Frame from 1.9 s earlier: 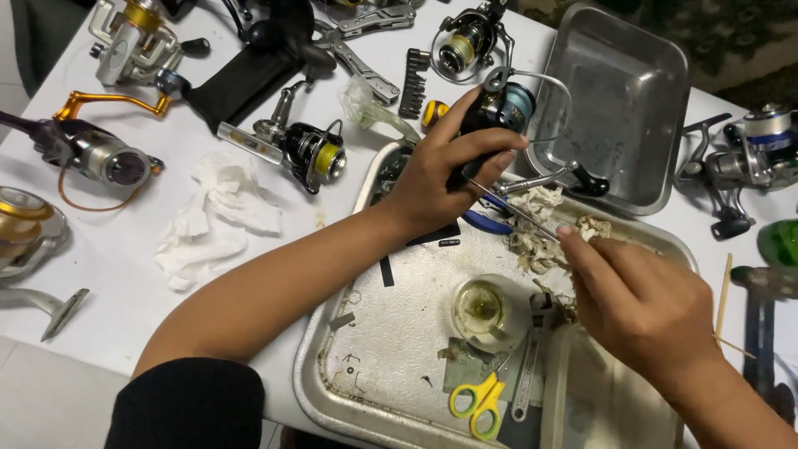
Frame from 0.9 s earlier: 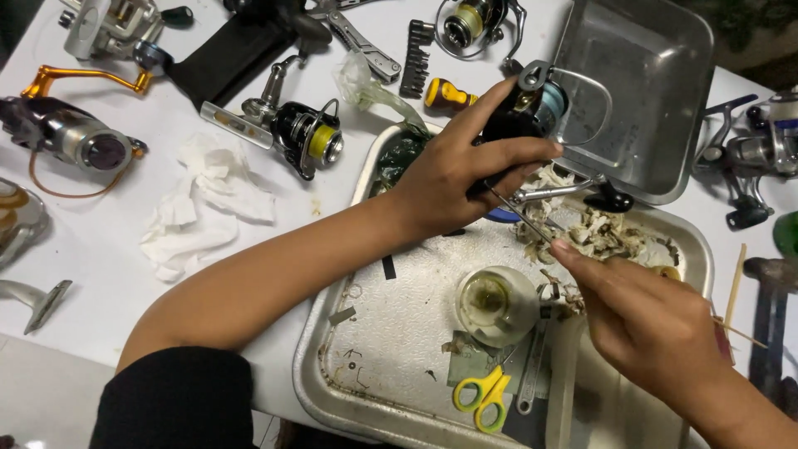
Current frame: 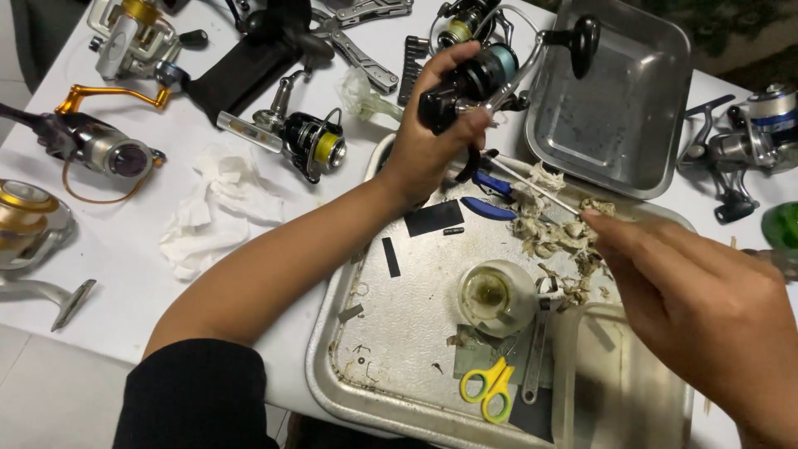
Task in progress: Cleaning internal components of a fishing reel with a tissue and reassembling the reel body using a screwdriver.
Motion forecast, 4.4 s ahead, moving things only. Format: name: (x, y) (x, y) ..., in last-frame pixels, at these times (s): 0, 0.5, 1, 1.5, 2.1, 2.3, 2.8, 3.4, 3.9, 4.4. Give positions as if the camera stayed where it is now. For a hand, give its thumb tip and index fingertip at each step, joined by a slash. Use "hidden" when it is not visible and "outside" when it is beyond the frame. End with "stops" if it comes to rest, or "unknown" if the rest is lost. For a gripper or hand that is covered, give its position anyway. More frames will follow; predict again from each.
black spinning reel with blue line: (468, 85) (492, 102) (481, 99) (480, 99) (477, 99) (480, 99) (479, 101) (485, 108) stops
thin screwdriver with red handle: (567, 207) (556, 187) (536, 178) (534, 176) (533, 176) (533, 178) (531, 183) (530, 193) (532, 199) (521, 192)
left hand: (489, 118)/(480, 48) (489, 152)/(503, 58) (494, 144)/(493, 72) (484, 148)/(492, 70) (484, 146)/(491, 69) (494, 142)/(492, 69) (490, 141)/(492, 73) (514, 141)/(503, 92) stops
right hand: (617, 251)/(598, 216) (605, 217)/(590, 195) (584, 210)/(568, 182) (578, 208)/(565, 180) (575, 209)/(563, 183) (573, 212)/(562, 184) (580, 214)/(549, 185) (583, 210)/(538, 178) (552, 229)/(532, 198) (557, 228)/(530, 198)

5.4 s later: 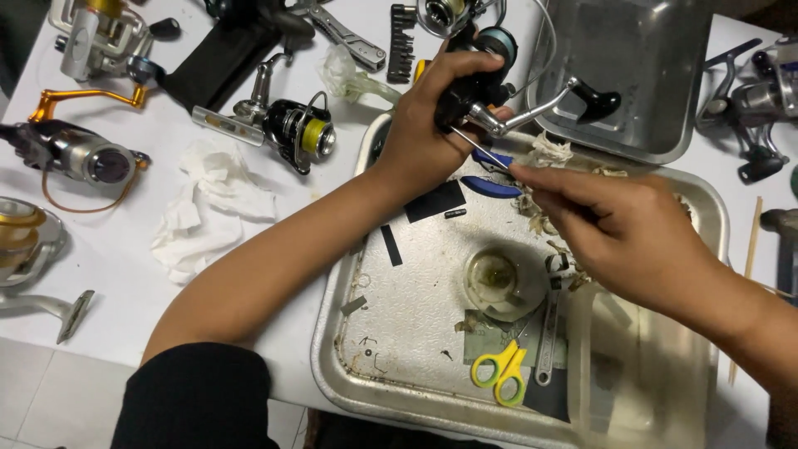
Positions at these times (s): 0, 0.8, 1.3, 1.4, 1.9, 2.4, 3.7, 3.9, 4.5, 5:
black spinning reel with blue line: (475, 82) (455, 66) (456, 69) (456, 68) (457, 69) (457, 77) (480, 93) stops
thin screwdriver with red handle: (509, 170) (543, 151) (527, 143) (527, 144) (522, 146) (514, 148) (608, 160) (584, 158) (569, 157) (563, 158)
left hand: (506, 119)/(495, 64) (494, 115)/(468, 31) (494, 116)/(469, 36) (495, 116)/(468, 35) (493, 116)/(466, 38) (474, 121)/(473, 54) (508, 159)/(495, 72) (511, 161)/(502, 71) (514, 159)/(504, 67) (511, 161)/(499, 76)
right hand: (543, 208)/(515, 175) (601, 197)/(568, 152) (580, 185)/(553, 149) (584, 185)/(551, 148) (583, 163)/(544, 135) (570, 179)/(531, 148) (673, 199)/(649, 171) (647, 213)/(617, 168) (626, 204)/(599, 166) (625, 200)/(590, 161)

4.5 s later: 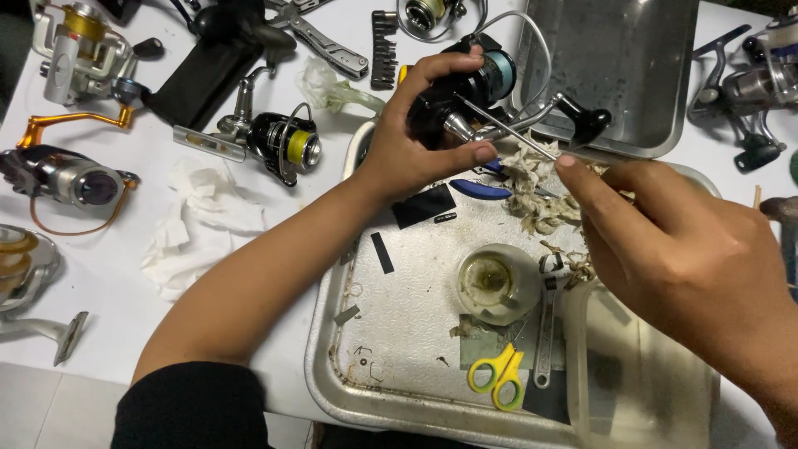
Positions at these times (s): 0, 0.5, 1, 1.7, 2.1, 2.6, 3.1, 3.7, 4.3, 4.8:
black spinning reel with blue line: (460, 95) (457, 95) (458, 106) (461, 99) (460, 101) (460, 96) (461, 94) (464, 106) (469, 114) (479, 126)
thin screwdriver with red handle: (546, 153) (540, 155) (540, 167) (545, 176) (540, 168) (538, 174) (539, 163) (544, 182) (534, 183) (540, 192)
left hand: (493, 159)/(475, 69) (490, 161)/(471, 79) (492, 154)/(478, 99) (488, 157)/(479, 105) (482, 138)/(483, 98) (483, 136)/(479, 98) (481, 131)/(478, 94) (486, 145)/(484, 102) (495, 163)/(499, 110) (505, 181)/(510, 135)
right hand: (606, 197)/(575, 160) (604, 193)/(566, 156) (599, 187)/(548, 152) (568, 210)/(551, 179) (587, 179)/(558, 158) (560, 211)/(541, 179) (577, 168)/(561, 158) (565, 212)/(542, 182) (579, 217)/(551, 185) (590, 232)/(559, 188)

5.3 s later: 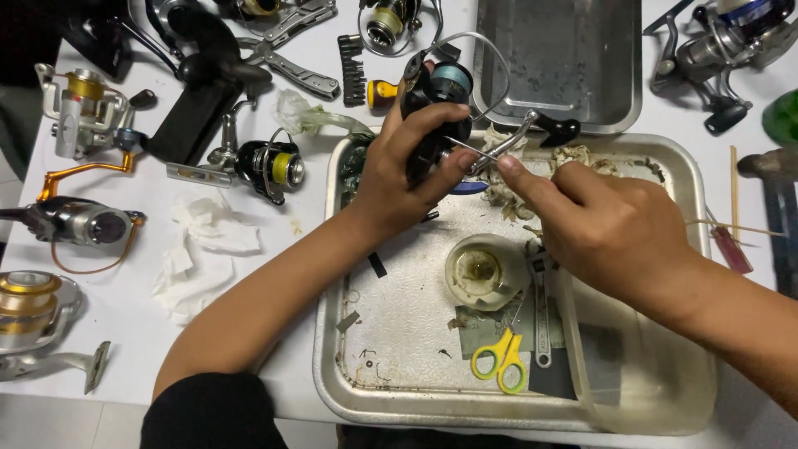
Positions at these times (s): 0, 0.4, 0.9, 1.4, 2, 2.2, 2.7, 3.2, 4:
black spinning reel with blue line: (436, 110) (439, 109) (371, 64) (379, 73) (440, 58) (437, 64) (493, 54) outside (732, 103)
thin screwdriver with red handle: (497, 160) (499, 158) (601, 39) (583, 75) (588, 69) stops
left hand: (475, 161)/(465, 114) (475, 164)/(472, 120) (347, 67)/(352, 31) (339, 84)/outside (372, 50)/(419, 29) (386, 70)/(424, 7) (437, 65)/(487, 26) outside (556, 117)/(578, 80)
right hand: (566, 194)/(511, 157) (550, 190)/(510, 164) (629, 76)/(618, 46) (618, 77)/(620, 47) outside outside (774, 186)/(795, 155) outside/(792, 56) outside

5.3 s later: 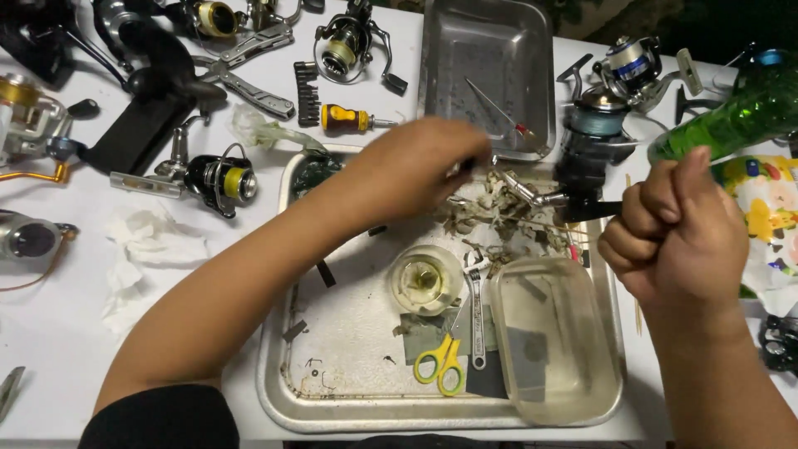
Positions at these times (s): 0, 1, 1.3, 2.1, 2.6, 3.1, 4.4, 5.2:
black spinning reel with blue line: (589, 152) (551, 159) (506, 141) (336, 166) (274, 153) (261, 149) (299, 138) (398, 176)
crumpled white tissue: (156, 239) (156, 239) (156, 239) (156, 239) (156, 239) (156, 239) (126, 260) (419, 240)
left hand: (468, 173)/(473, 164) (526, 188)/(553, 121) (527, 191)/(517, 102) (363, 201)/(333, 125) (285, 162)/(263, 112) (272, 159)/(255, 111) (336, 171)/(291, 117) (422, 215)/(393, 141)
right hand: (712, 150)/(679, 220) (759, 166)/(694, 236) (710, 180)/(657, 127) (645, 249)/(678, 177) (740, 247)/(671, 193) (658, 223)/(667, 197) (204, 322)/(216, 320) (432, 228)/(433, 216)

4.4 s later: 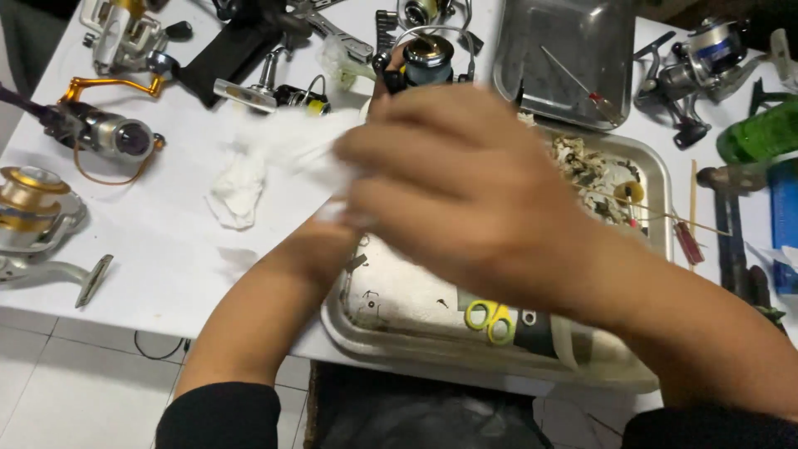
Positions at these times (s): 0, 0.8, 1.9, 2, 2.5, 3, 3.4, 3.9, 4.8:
black spinning reel with blue line: (421, 69) (533, 112) (575, 33) (576, 35) (560, 97) (554, 92) (553, 84) (538, 56) (521, 75)
crumpled white tissue: (293, 140) (512, 191) (600, 81) (587, 101) (531, 189) (613, 138) (692, 88) (595, 172) (573, 159)
left hand: (453, 106)/(414, 47) (550, 155)/(535, 76) (594, 78)/outside (591, 86)/outside (549, 166)/(628, 17) (535, 157)/(616, 19) (545, 154)/(608, 13) (548, 81)/(545, 45) (537, 70)/(531, 83)
right hand: (366, 207)/(382, 205) (541, 177)/(546, 163) (618, 82)/(634, 100) (624, 117)/(627, 105) (596, 156)/(592, 179) (606, 161)/(607, 147) (738, 100)/(746, 81) (637, 168)/(627, 120) (608, 147)/(598, 120)

